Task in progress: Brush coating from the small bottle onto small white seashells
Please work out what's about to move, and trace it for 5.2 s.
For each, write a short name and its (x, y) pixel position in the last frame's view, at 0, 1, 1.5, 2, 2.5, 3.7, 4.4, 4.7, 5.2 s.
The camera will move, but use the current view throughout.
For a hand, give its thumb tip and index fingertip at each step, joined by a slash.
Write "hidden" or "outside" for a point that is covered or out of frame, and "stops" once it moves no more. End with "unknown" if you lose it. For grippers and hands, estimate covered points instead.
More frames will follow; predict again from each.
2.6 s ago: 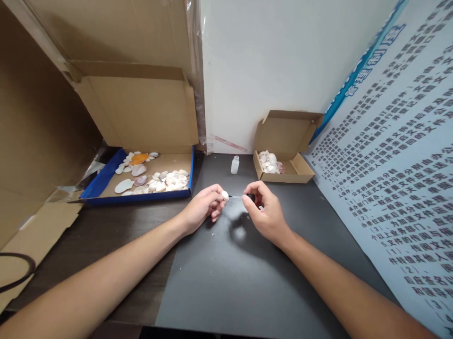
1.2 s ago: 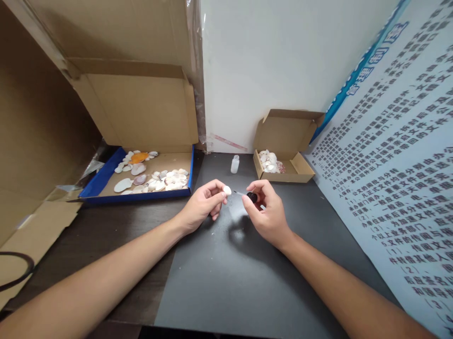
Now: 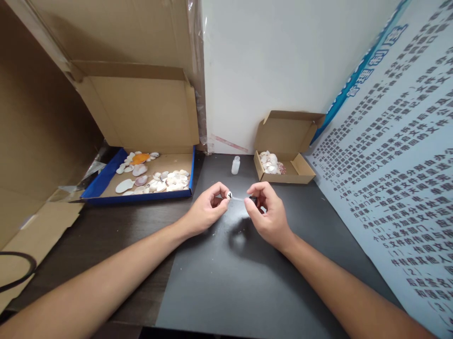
left hand: (233, 199)/(228, 200) (234, 200)/(227, 201) (230, 198)/(224, 200) (226, 197)/(222, 195) (226, 197)/(220, 195) (224, 194)/(216, 197) (231, 198)/(226, 196) (228, 196)/(224, 195) (234, 196)/(228, 198)

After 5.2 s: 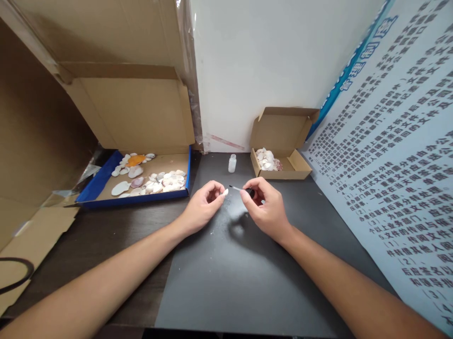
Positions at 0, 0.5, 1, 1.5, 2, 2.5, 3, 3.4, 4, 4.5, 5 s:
black bottle cap with brush: (243, 190) (241, 194) (241, 195) (238, 198) (241, 195) (238, 197) (238, 199) (238, 199) (238, 197) (238, 201) (240, 198)
left hand: (230, 194)/(225, 196) (230, 194)/(223, 195) (227, 195)/(221, 195) stops
right hand: (243, 194)/(245, 195) (241, 197)/(243, 196) (240, 197)/(244, 193) (238, 201)/(245, 199) (241, 198)/(247, 197) (238, 201)/(244, 200) (236, 202)/(242, 200) (238, 200)/(245, 201) (238, 197)/(246, 198) (237, 201)/(248, 204) (239, 198)/(250, 202)

